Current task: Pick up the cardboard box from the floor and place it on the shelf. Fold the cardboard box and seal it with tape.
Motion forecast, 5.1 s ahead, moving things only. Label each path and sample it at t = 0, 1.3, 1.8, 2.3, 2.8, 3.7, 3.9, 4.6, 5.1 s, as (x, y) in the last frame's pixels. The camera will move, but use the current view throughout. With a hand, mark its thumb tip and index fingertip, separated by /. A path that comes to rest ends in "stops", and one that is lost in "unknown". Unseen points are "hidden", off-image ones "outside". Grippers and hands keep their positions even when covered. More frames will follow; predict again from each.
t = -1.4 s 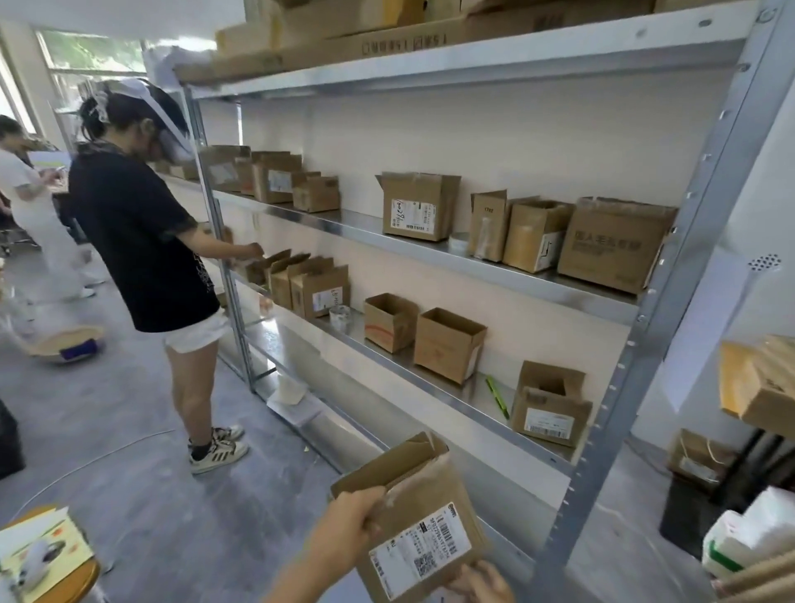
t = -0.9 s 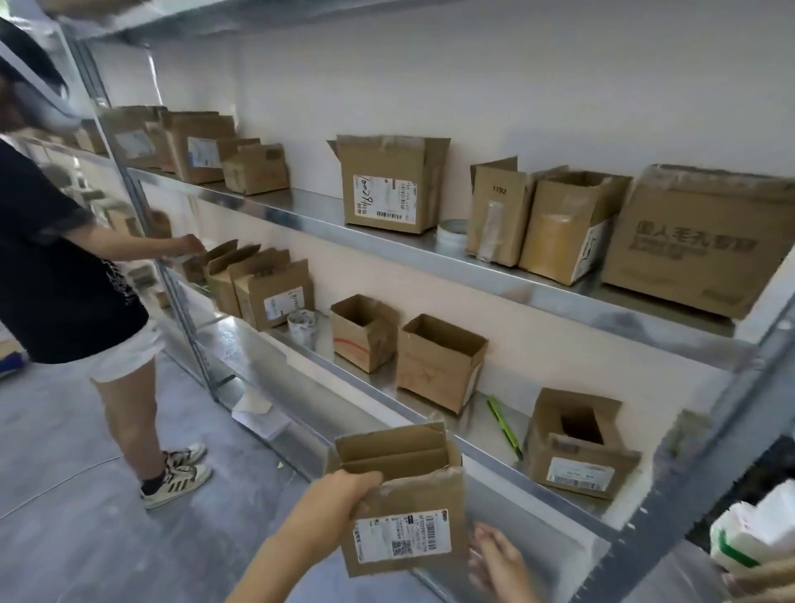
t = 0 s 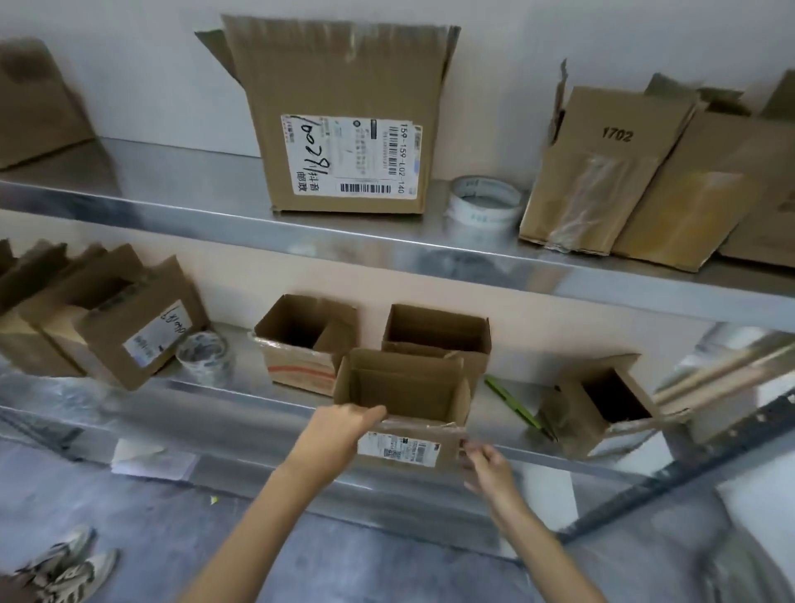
small cardboard box with white shipping label: (404, 410) (396, 394) (381, 411) (400, 383) (407, 374) (396, 375) stops
open cardboard box with faint red mark: (437, 338) (498, 375) (497, 379) (515, 387) (496, 376) stops
left hand: (353, 444)/(376, 429) (327, 453)/(361, 427) (330, 479)/(350, 436) (382, 432)/(393, 405) (376, 411)/(384, 354) (378, 384)/(372, 335) (373, 386)/(383, 322) (366, 407)/(392, 350) (412, 275)/(419, 275)
right hand: (466, 448)/(459, 449) (511, 372)/(520, 392) (524, 385)/(518, 383) (525, 430)/(525, 412) (472, 398)/(470, 371) (426, 396)/(428, 334) (422, 398)/(426, 339) (423, 402)/(419, 359) (467, 216)/(461, 193)

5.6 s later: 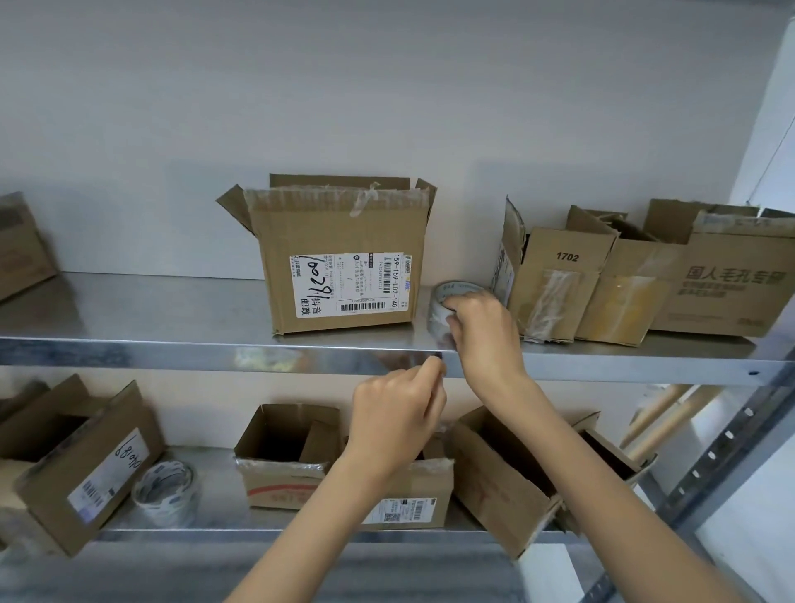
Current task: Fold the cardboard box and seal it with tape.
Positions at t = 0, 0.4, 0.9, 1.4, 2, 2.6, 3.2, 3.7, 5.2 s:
small cardboard box with white shipping label: (407, 485) (407, 485) (407, 485) (407, 485) (407, 485) (407, 485) (407, 485) (391, 456) (388, 469)
roll of clear tape: (456, 306) (456, 307) (465, 299) (476, 288) (447, 484) (435, 505) (452, 495) (461, 515) (443, 501)
left hand: (432, 376)/(431, 381) (422, 354)/(430, 347) (424, 335)/(421, 335) (427, 329)/(431, 322) (434, 475)/(429, 464) (395, 483)/(402, 477) (356, 466)/(364, 485) (368, 465)/(366, 468) (359, 457)/(356, 462)
right hand: (466, 322)/(454, 322) (441, 312)/(444, 305) (438, 282)/(431, 285) (457, 267)/(454, 261) (442, 470)/(432, 459) (412, 520)/(411, 492) (415, 486)/(425, 460) (414, 485)/(423, 441) (396, 466)/(410, 452)

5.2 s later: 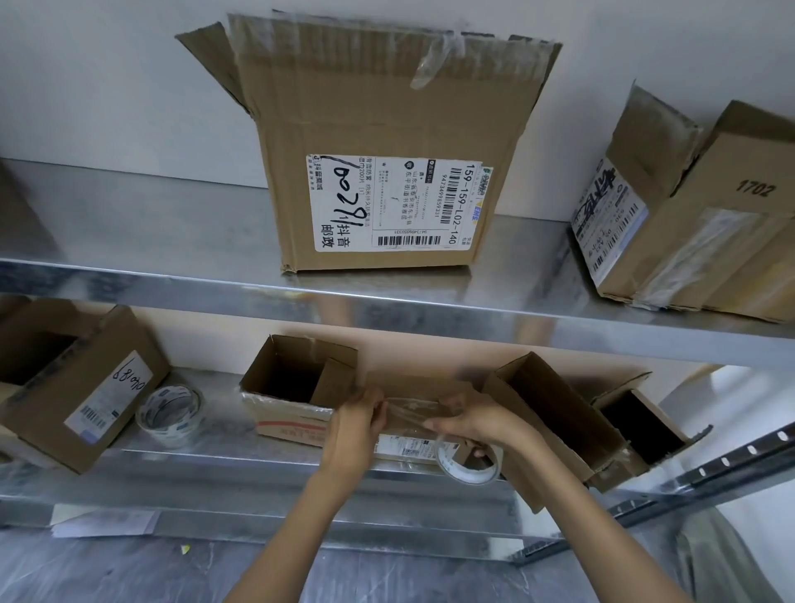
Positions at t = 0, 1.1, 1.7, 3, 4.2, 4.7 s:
small cardboard box with white shipping label: (411, 420) (418, 418) (413, 419) (411, 440) (420, 429) (413, 423)
roll of clear tape: (470, 458) (494, 405) (491, 399) hidden (455, 401) (476, 407)
left hand: (380, 404)/(376, 410) (368, 392)/(367, 398) (359, 394)/(368, 381) (394, 483)/(405, 399) (408, 471)/(385, 383) (398, 466)/(373, 381)
right hand: (423, 421)/(436, 403) (451, 379)/(467, 369) (457, 378)/(458, 376) (445, 414)/(470, 420) (426, 391)/(449, 399) (435, 385)/(467, 384)

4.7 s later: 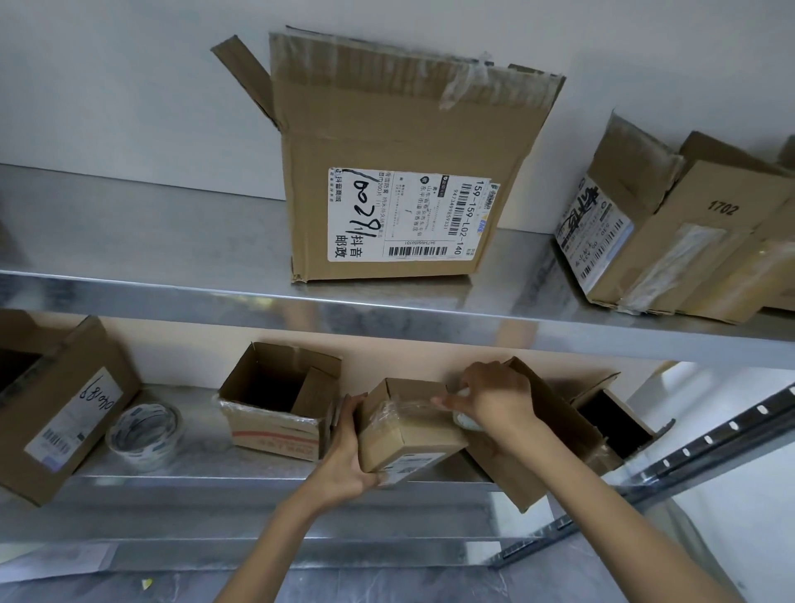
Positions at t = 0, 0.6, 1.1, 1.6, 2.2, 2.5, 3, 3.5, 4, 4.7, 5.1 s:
small cardboard box with white shipping label: (410, 430) (406, 434) (389, 431) (390, 428) (396, 430) (397, 429) (428, 451) (392, 454) stops
roll of clear tape: (470, 412) (458, 416) (447, 421) (485, 442) (477, 448) (470, 457) (484, 432) (455, 441) (464, 439) (473, 449) (473, 450)
left hand: (394, 474)/(366, 390) (389, 382)/(364, 388) (371, 395)/(363, 372) (370, 393)/(364, 368) (385, 406)/(415, 369) (425, 466)/(434, 380) (418, 485)/(416, 402) (368, 491)/(350, 422) (363, 487)/(348, 420) (360, 489)/(346, 420) (360, 474)/(356, 401)
right hand: (429, 392)/(459, 390) (426, 401)/(453, 388) (428, 402)/(453, 433) (446, 409)/(466, 432) (439, 414)/(460, 436) (435, 416)/(457, 441) (462, 414)/(492, 437) (423, 420)/(454, 436) (430, 419)/(458, 427) (452, 434)/(474, 450) (454, 437)/(475, 454)

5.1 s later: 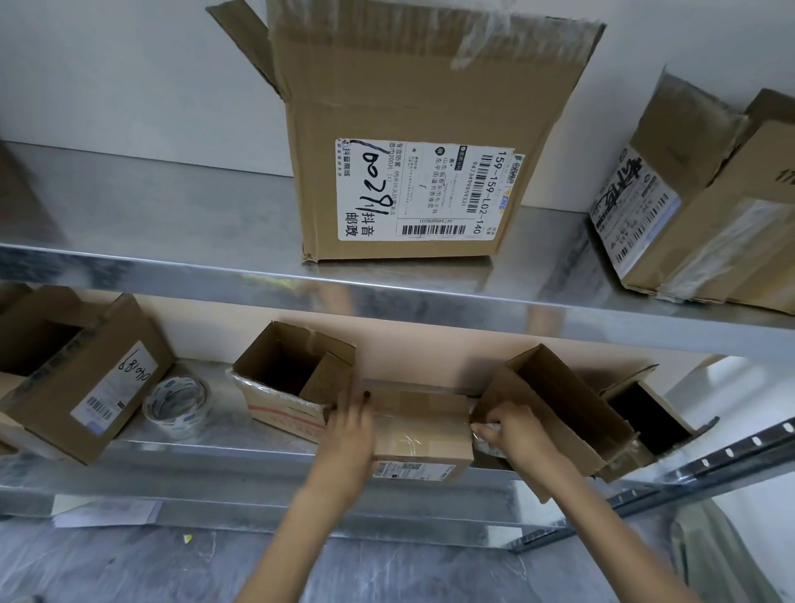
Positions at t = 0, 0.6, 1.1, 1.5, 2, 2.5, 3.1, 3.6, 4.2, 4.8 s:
small cardboard box with white shipping label: (411, 435) (414, 433) (434, 425) (424, 420) (405, 419) (415, 416) (399, 411) stops
roll of clear tape: (492, 438) (487, 430) (496, 416) (491, 391) (483, 421) (496, 406) (471, 404) (469, 394) stops
left hand: (377, 455)/(374, 384) (417, 455)/(372, 387) (443, 456)/(453, 375) (420, 450)/(401, 370) (400, 451)/(377, 371) (424, 438)/(421, 349) (405, 419)/(410, 342) (407, 420)/(402, 341) (406, 420)/(399, 338) (407, 426)/(404, 345)
right hand: (473, 424)/(494, 442) (470, 419)/(483, 435) (487, 398)/(507, 433) (454, 378)/(475, 376) (432, 393)/(465, 409) (464, 375)/(474, 395) (484, 388)/(480, 385) (571, 479)/(559, 474) (516, 513)/(553, 475) (592, 473)/(586, 475)

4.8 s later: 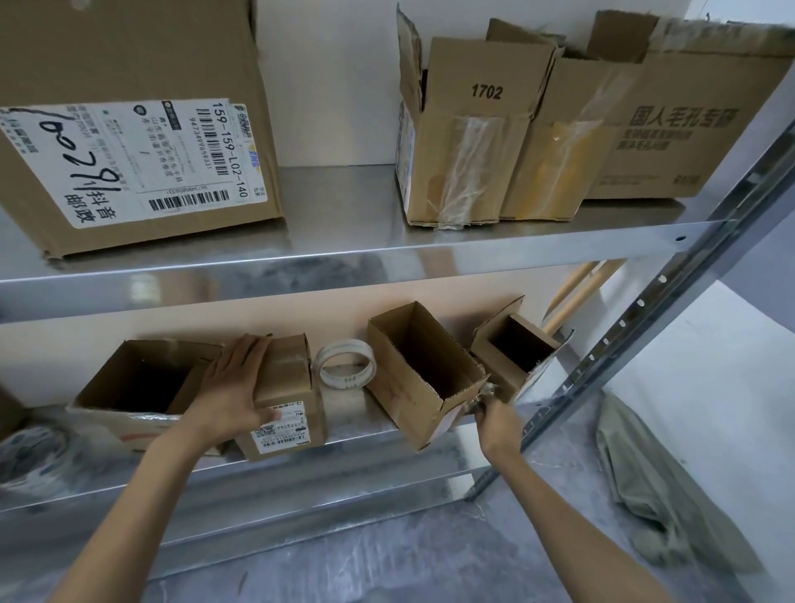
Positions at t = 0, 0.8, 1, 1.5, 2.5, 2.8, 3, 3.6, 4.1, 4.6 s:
small cardboard box with white shipping label: (277, 397) (278, 396) (272, 398) (271, 397) (269, 396) (267, 394) (300, 396) (304, 406) (308, 413) (314, 406)
roll of clear tape: (345, 364) (345, 364) (345, 364) (345, 364) (340, 387) (343, 389) (338, 371) stops
green utility knife: (479, 405) (481, 415) (495, 428) (416, 400) (335, 371) (322, 370) (333, 315) (319, 414) stops
left hand: (284, 411)/(267, 331) (283, 412)/(267, 333) (276, 408)/(292, 332) (310, 399)/(288, 333) (295, 437)/(293, 352) (300, 426)/(296, 344) (311, 418)/(283, 337) (300, 421)/(284, 384) (282, 399)/(284, 398) (279, 392)/(276, 390)
right hand: (481, 407)/(478, 410) (483, 425)/(488, 435) (511, 475)/(513, 486) (398, 446)/(390, 449) (310, 357)/(310, 362) (312, 368)/(316, 370) (304, 338)/(308, 353) (319, 395)/(317, 384) (297, 389)/(293, 376) (293, 398)/(292, 391)

